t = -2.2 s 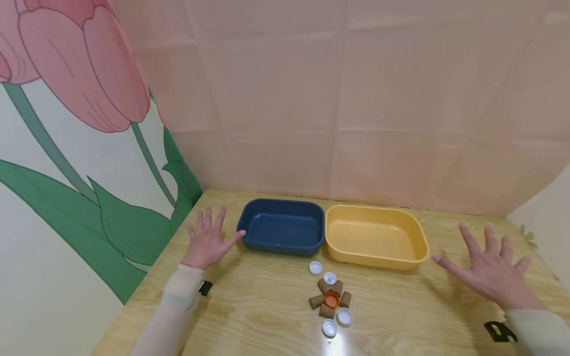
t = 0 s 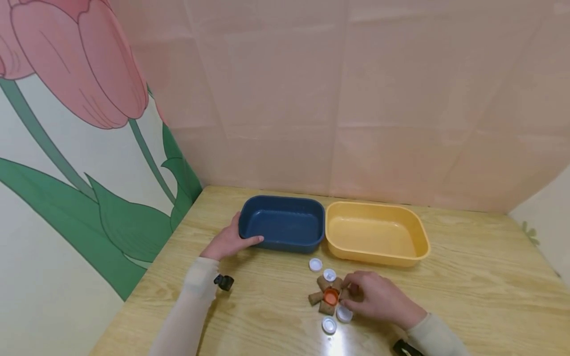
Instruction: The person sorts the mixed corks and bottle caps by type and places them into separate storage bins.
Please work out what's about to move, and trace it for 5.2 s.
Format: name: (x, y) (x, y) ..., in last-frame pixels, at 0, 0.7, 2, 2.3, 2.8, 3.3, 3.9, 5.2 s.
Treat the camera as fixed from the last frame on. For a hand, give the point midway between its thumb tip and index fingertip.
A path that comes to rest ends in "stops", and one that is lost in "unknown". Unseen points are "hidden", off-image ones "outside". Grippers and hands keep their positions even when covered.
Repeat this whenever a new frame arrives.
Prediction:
brown cork: (345, 295) (344, 293) (370, 220) (368, 212) (363, 215) (360, 220) (361, 226) hidden
right hand: (351, 297) (353, 294) (378, 223) (376, 216) (370, 220) (370, 225) (371, 226) (359, 243)

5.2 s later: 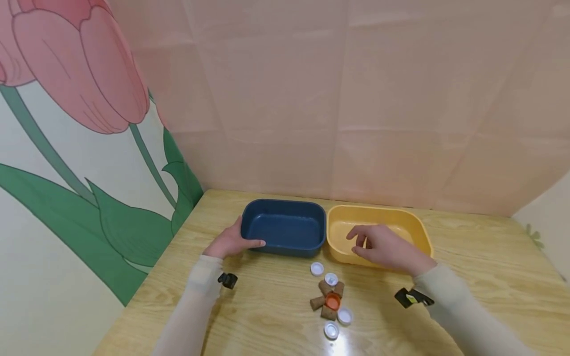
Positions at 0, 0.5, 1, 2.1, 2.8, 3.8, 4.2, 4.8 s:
brown cork: (338, 289) (338, 289) (338, 289) (339, 291) (343, 295) (347, 282) (350, 270) (354, 243)
left hand: (263, 229) (262, 228) (256, 220) (251, 226) (252, 227) stops
right hand: (361, 247) (355, 276) (352, 288) (353, 293) (357, 298) (364, 289) (365, 277) (368, 249)

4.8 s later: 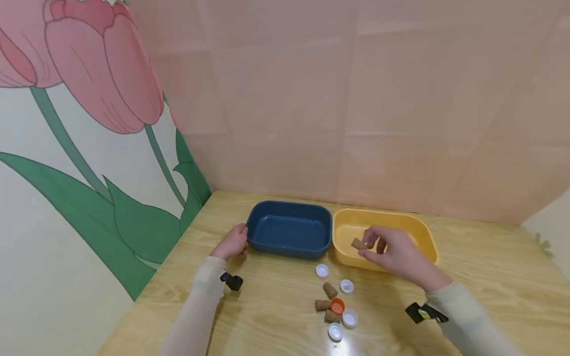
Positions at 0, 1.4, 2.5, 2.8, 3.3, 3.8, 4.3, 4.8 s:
brown cork: (359, 245) (376, 213) (378, 226) (379, 229) (380, 233) stops
right hand: (373, 251) (386, 215) (389, 229) (389, 230) (391, 234) (390, 237) (385, 235) (370, 246)

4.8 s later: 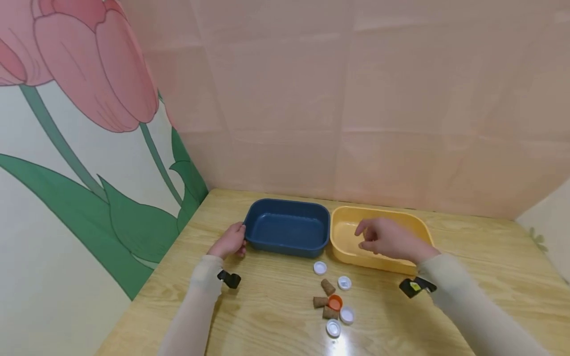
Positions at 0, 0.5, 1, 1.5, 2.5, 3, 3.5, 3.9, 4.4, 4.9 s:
white bottle cap: (345, 283) (345, 283) (345, 283) (345, 283) (342, 281) (338, 273) (329, 253) (321, 236) (310, 218) (300, 210)
right hand: (368, 243) (356, 274) (353, 282) (352, 288) (352, 287) (348, 279) (341, 258) (332, 242) (320, 223) (311, 213)

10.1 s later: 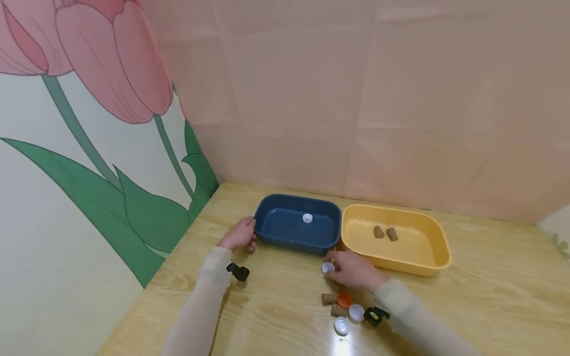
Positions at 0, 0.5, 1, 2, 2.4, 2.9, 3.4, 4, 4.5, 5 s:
white bottle cap: (328, 268) (327, 268) (327, 266) (327, 248) (323, 234) (317, 217) (307, 209) (304, 209) (304, 208) hidden
right hand: (337, 271) (337, 272) (335, 271) (337, 253) (332, 238) (325, 221) (317, 211) (314, 211) (316, 214) (324, 217)

